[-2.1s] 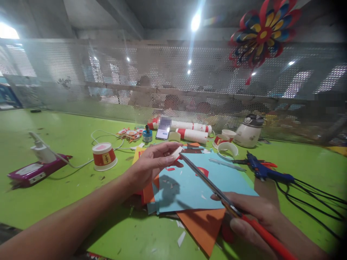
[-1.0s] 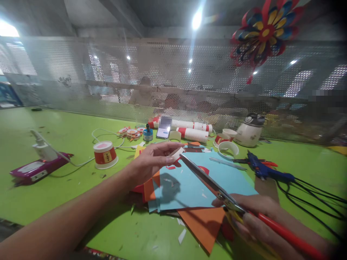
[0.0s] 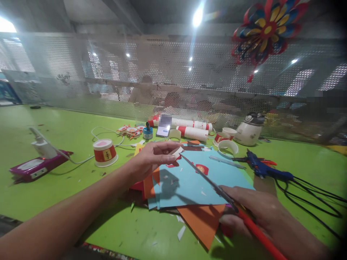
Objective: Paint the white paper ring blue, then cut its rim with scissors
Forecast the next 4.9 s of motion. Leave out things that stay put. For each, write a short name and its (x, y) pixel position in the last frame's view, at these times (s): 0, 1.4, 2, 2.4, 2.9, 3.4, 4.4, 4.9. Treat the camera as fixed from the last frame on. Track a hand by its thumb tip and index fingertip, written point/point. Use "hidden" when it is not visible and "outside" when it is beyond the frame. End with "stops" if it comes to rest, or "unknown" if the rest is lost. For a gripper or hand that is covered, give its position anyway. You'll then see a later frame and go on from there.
red and yellow handled scissors: (230, 201) (229, 186) (220, 190) (214, 188) (214, 188) (218, 190) (220, 193) (219, 190)
left hand: (179, 161)/(186, 149) (177, 160)/(178, 142) (180, 159)/(179, 141) (176, 161)/(179, 143) (176, 163)/(179, 143) (178, 164)/(177, 142) (177, 166)/(180, 142) (177, 164)/(180, 141)
right hand: (218, 215)/(215, 209) (224, 195)/(219, 197) (225, 201)/(210, 182) (226, 205)/(211, 184) (228, 204)/(212, 182) (231, 199)/(215, 181) (232, 200)/(216, 185) (229, 200)/(214, 182)

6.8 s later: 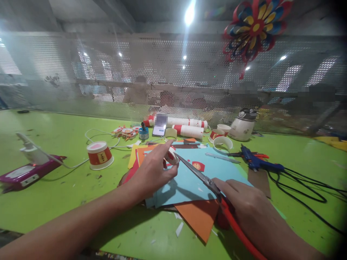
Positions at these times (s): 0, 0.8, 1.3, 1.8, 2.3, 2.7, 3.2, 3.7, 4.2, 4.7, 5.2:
red and yellow handled scissors: (214, 188) (227, 167) (212, 162) (223, 148) (226, 158) (227, 165) (227, 161) (218, 169) (216, 170) stops
white paper cup ring with red marks: (171, 156) (187, 172) (188, 174) (185, 167) (177, 153) (178, 154) (165, 165) stops
left hand: (173, 164)/(177, 141) (189, 183)/(190, 164) (187, 185)/(192, 173) (187, 177)/(189, 157) (182, 162)/(182, 147) (180, 165)/(185, 142) (158, 149)/(181, 166) (157, 143)/(178, 170) (159, 145)/(181, 169) stops
right hand: (223, 195)/(211, 186) (215, 179)/(207, 165) (199, 176)/(195, 160) (214, 159)/(210, 150) unknown

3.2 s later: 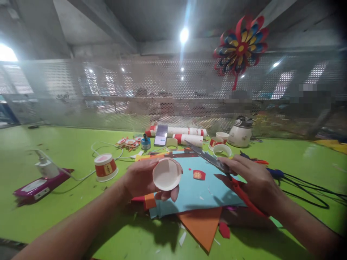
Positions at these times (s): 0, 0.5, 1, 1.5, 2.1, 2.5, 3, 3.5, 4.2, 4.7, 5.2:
red and yellow handled scissors: (224, 169) (217, 177) (215, 177) (214, 178) (214, 178) (214, 178) (215, 178) (216, 179) (228, 169) (222, 160) (205, 163)
white paper cup ring with red marks: (166, 174) (166, 173) (167, 172) (167, 172) (168, 173) (168, 173) (168, 172) (167, 172) (166, 172) (180, 172) (186, 179)
left hand: (160, 161)/(181, 175) (159, 155)/(179, 178) (161, 157)/(181, 178) (160, 158)/(181, 177) (161, 156)/(181, 179) (161, 156)/(182, 178) (159, 156)/(181, 176) (162, 157)/(181, 177) (159, 158)/(177, 177) (181, 180)/(184, 166) (190, 190)/(191, 172)
right hand: (222, 173)/(217, 162) (219, 181)/(211, 168) (219, 182)/(211, 171) (221, 182)/(210, 171) (223, 180)/(210, 169) (223, 180)/(209, 170) (223, 181)/(210, 171) (222, 183)/(211, 171) (230, 172)/(220, 161) (215, 174)/(213, 163) (198, 178)/(193, 165)

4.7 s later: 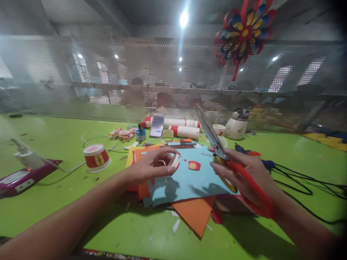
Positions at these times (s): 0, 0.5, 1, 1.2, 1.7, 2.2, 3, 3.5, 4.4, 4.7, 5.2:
red and yellow handled scissors: (219, 150) (202, 153) (203, 157) (205, 161) (206, 161) (209, 157) (195, 172) (197, 172) (197, 174) stops
white paper cup ring with red marks: (175, 162) (182, 170) (184, 172) (185, 175) (182, 177) (176, 156) (157, 139) (158, 140) stops
left hand: (176, 170)/(180, 157) (185, 180)/(186, 163) (189, 182)/(189, 167) (190, 183)/(191, 170) (187, 182)/(189, 170) (181, 166)/(177, 150) (159, 149)/(159, 127) (160, 148)/(159, 126) (164, 151)/(160, 126) (164, 151)/(159, 127) (164, 152)/(157, 127)
right hand: (211, 165)/(209, 154) (194, 168)/(188, 155) (193, 171)/(189, 160) (194, 173)/(191, 157) (198, 174)/(195, 160) (201, 167)/(198, 162) (192, 184)/(195, 168) (196, 182)/(196, 167) (208, 181)/(197, 166) (208, 184)/(197, 167) (209, 185)/(196, 169)

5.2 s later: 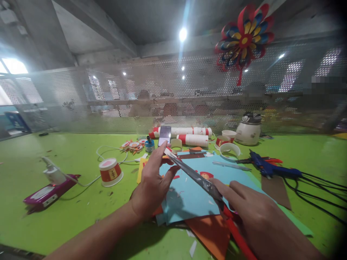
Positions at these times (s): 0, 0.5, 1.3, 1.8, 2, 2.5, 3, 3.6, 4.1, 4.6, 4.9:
red and yellow handled scissors: (212, 189) (213, 190) (214, 191) (215, 191) (217, 191) (224, 193) (227, 175) (218, 169) (219, 172) (220, 171) (223, 177)
white paper cup ring with red marks: (169, 155) (169, 155) (169, 155) (169, 155) (170, 156) (172, 158) (173, 157) (198, 185) (199, 187) (200, 192) (202, 194)
left hand: (174, 165)/(166, 140) (174, 166)/(167, 142) (174, 164)/(167, 141) (174, 164)/(168, 140) (175, 165)/(169, 141) (177, 165)/(174, 144) (178, 165)/(176, 144) (201, 199)/(201, 181) (202, 200)/(202, 184) (204, 205)/(202, 188) (207, 204)/(204, 186)
right hand: (225, 200)/(209, 182) (229, 200)/(210, 184) (227, 202)/(209, 186) (232, 202)/(211, 185) (232, 201)/(211, 185) (213, 204)/(212, 212) (217, 181)/(216, 180) (207, 187)/(202, 171) (208, 190)/(203, 171) (209, 191)/(204, 173) (210, 192)/(207, 172)

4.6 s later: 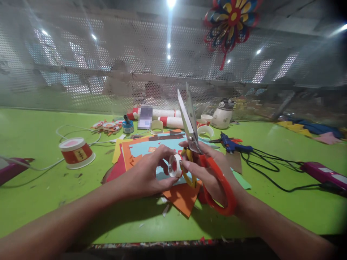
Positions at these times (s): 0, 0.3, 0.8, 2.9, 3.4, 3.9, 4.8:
red and yellow handled scissors: (194, 145) (196, 150) (197, 143) hidden hidden hidden (200, 173)
white paper cup ring with red marks: (175, 165) (177, 167) (178, 166) (154, 142) stops
left hand: (178, 175)/(178, 162) (181, 175)/(180, 160) (180, 176)/(182, 160) (153, 147)/(160, 135) (152, 150)/(159, 138) (152, 151)/(158, 139) (150, 149)/(158, 140)
right hand: (183, 163)/(180, 148) (184, 164)/(183, 147) (185, 156)/(184, 145) unknown

